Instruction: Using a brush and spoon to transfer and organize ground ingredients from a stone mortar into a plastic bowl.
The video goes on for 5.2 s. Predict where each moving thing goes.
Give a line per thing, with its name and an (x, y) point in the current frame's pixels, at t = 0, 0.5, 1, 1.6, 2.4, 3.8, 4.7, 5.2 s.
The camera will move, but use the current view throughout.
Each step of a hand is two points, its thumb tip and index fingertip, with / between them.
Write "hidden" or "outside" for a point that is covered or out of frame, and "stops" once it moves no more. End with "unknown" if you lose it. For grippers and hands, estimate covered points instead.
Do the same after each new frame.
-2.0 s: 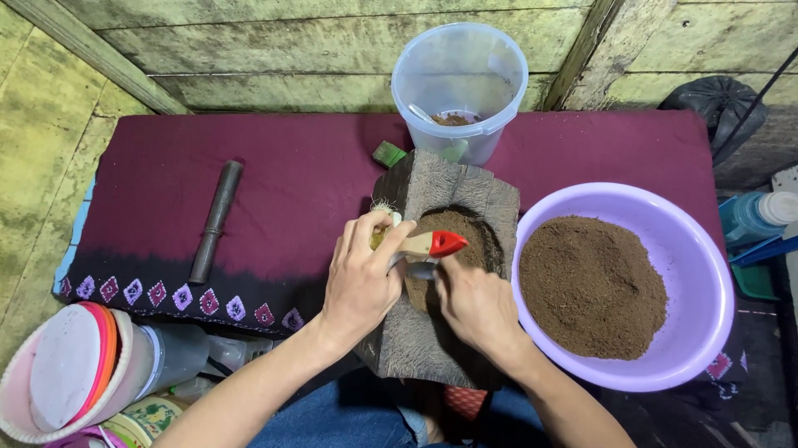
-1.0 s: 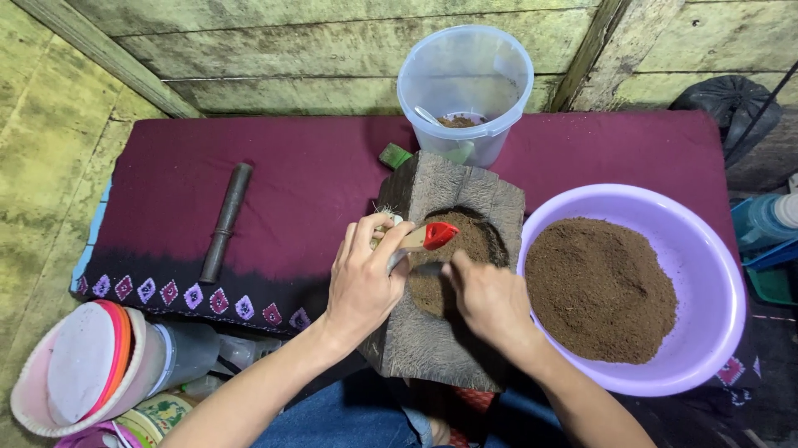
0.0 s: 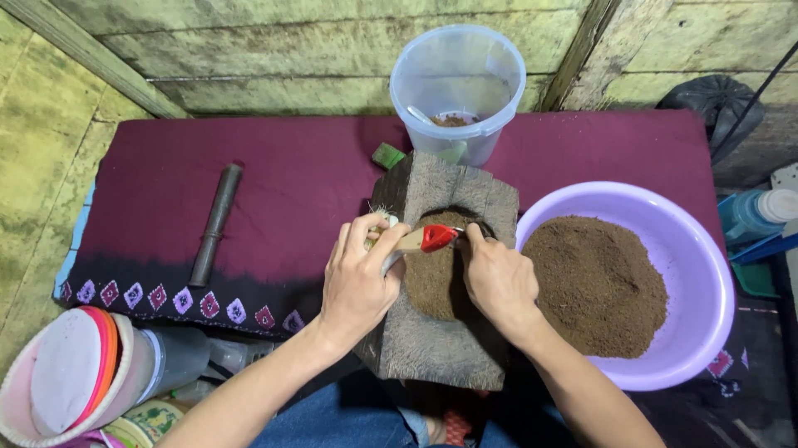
metal spoon: (459, 231) (452, 267) (446, 273) (458, 260) (445, 275) (446, 248) (457, 248) (456, 243)
right hand: (471, 248)/(475, 249) (471, 281)/(476, 273) (462, 284)/(462, 284) (480, 282)/(478, 275) (462, 284)/(465, 283) (455, 257)/(455, 252) (475, 257)/(469, 254) (469, 254)/(471, 250)

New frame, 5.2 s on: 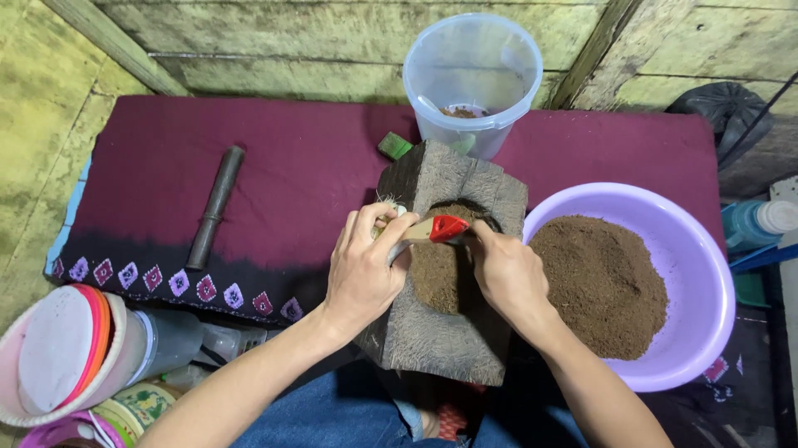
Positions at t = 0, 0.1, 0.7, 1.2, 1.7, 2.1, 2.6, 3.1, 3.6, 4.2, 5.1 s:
metal spoon: (463, 236) (463, 228) (472, 233) (459, 280) (462, 263) (462, 249) (461, 246) (472, 234) (468, 262) (471, 254) (472, 238)
right hand: (475, 248)/(477, 244) (467, 240)/(470, 242) (485, 248)/(486, 246) (483, 284)/(482, 289) (491, 275)/(482, 276) (488, 259)/(481, 253) (482, 258)/(482, 256) (493, 253)/(494, 251) (487, 276)/(491, 273) (491, 269)/(494, 267) (496, 255)/(495, 254)

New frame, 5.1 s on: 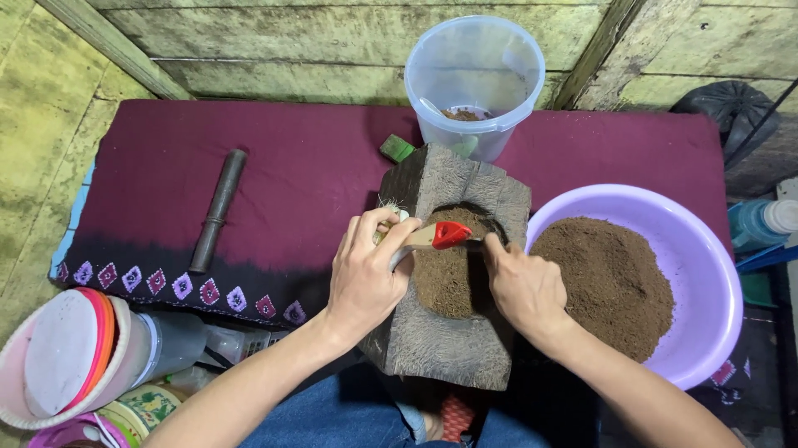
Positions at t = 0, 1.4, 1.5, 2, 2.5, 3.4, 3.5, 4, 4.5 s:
metal spoon: (474, 241) (467, 222) (468, 225) (464, 211) (445, 262) (458, 210) (452, 213) (456, 213) (451, 224)
right hand: (498, 259)/(497, 257) (492, 237)/(483, 232) (493, 244)/(484, 238) (493, 236)/(482, 227) (468, 275)/(460, 263) (487, 227)/(477, 209) (484, 229)/(470, 212) (477, 234)/(469, 217) (463, 250)/(452, 234)

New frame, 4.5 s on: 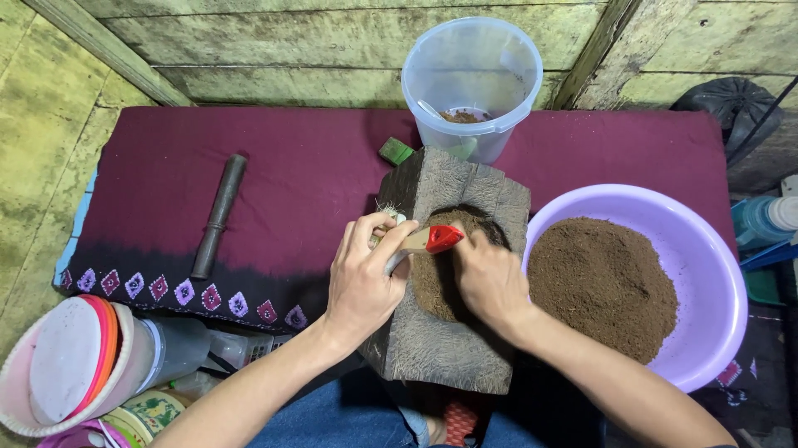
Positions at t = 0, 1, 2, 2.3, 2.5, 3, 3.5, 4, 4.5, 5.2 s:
metal spoon: (450, 227) (453, 216) (456, 252) (459, 254) (456, 255) (434, 265) (459, 216) (436, 279) (454, 221) (461, 244)
right hand: (462, 253)/(451, 236) (474, 241)/(466, 229) (468, 268)/(470, 255) (467, 270)/(471, 262) (475, 281)/(475, 271) (446, 288)/(448, 278) (465, 241)/(476, 235) (458, 286)/(452, 278) (460, 245)/(469, 239) (465, 255)/(474, 250)

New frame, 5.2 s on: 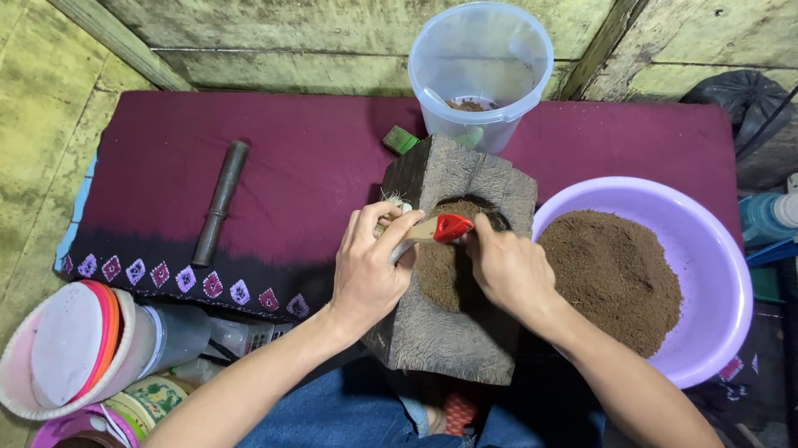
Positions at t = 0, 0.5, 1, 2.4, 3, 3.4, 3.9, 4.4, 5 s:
metal spoon: (466, 234) (444, 271) (447, 248) (437, 256) (449, 248) (445, 255) (436, 255) (445, 244) (437, 250)
right hand: (470, 246)/(480, 241) (467, 286)/(460, 278) (464, 261)/(461, 252) (454, 270)/(453, 263) (451, 250)/(454, 249) (462, 268)/(460, 259) (448, 253)/(454, 257) (450, 245)/(452, 240) (450, 254)/(453, 254)

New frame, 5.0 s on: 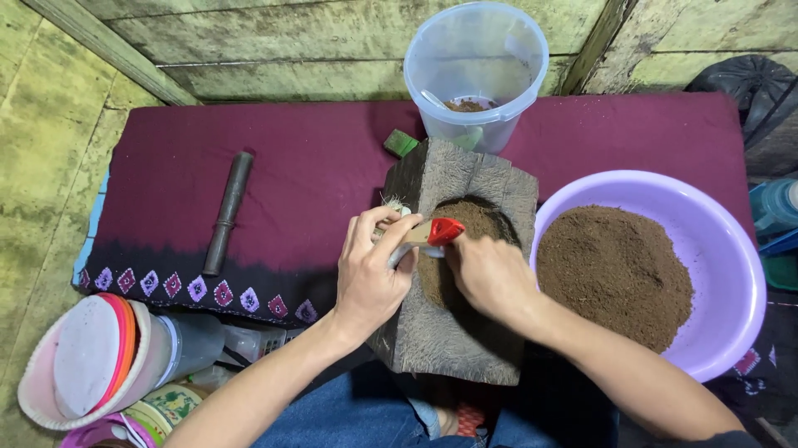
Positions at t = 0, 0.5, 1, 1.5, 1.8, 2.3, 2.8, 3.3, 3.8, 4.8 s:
metal spoon: (439, 251) (440, 251) (446, 255) (451, 258) (445, 281) (445, 279) (447, 279) (446, 282) (447, 277) (442, 263)
right hand: (452, 255)/(456, 255) (458, 256)/(456, 247) (463, 268)/(464, 257) (472, 271)/(473, 263) (468, 283)/(463, 279) (473, 280)/(466, 279) (468, 283)/(464, 280) (457, 286)/(464, 285) (462, 278)/(462, 273) (453, 263)/(456, 266)

